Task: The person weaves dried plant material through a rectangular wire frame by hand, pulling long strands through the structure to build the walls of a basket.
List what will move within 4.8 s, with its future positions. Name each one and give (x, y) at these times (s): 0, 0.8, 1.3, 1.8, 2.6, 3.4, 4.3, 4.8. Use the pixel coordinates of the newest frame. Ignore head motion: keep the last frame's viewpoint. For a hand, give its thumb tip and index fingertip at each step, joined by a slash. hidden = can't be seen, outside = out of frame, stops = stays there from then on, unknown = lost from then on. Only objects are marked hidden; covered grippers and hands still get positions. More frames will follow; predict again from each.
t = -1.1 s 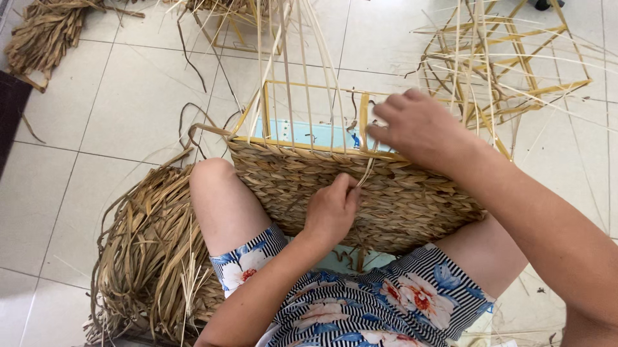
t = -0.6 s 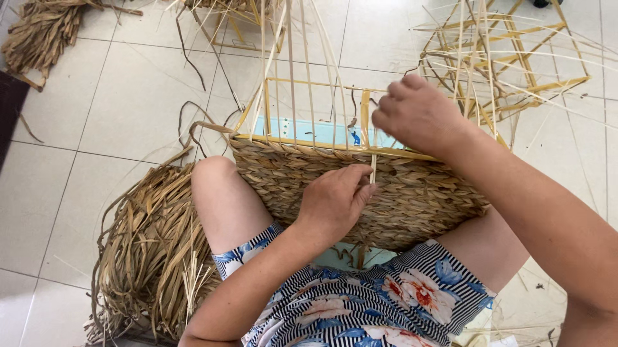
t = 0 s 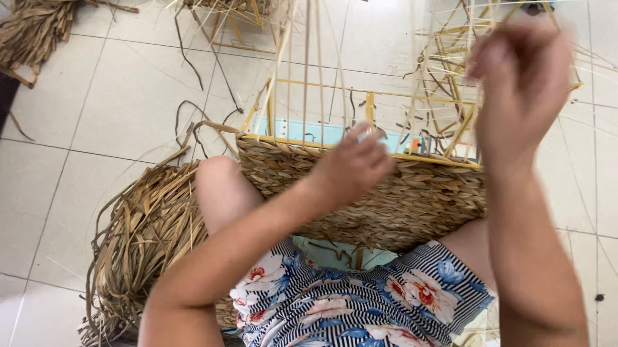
woven basket with yellow wire frame: (365, 180) (373, 175) (376, 183) (379, 183) (374, 183) (374, 182) (375, 179) (376, 173)
left hand: (381, 162)/(382, 157) (271, 158)/(279, 145) (273, 155)/(282, 140) (255, 163)/(256, 162) (270, 145)/(266, 147) (266, 174)/(268, 180) (261, 154)/(261, 140) (282, 149)/(285, 145)
right hand: (481, 64)/(478, 53) (328, 187)/(324, 169) (325, 178)/(319, 155) (288, 183)/(307, 138) (283, 127)/(270, 116) (283, 130)/(287, 132) (285, 77)/(298, 82) (318, 74)/(336, 79)

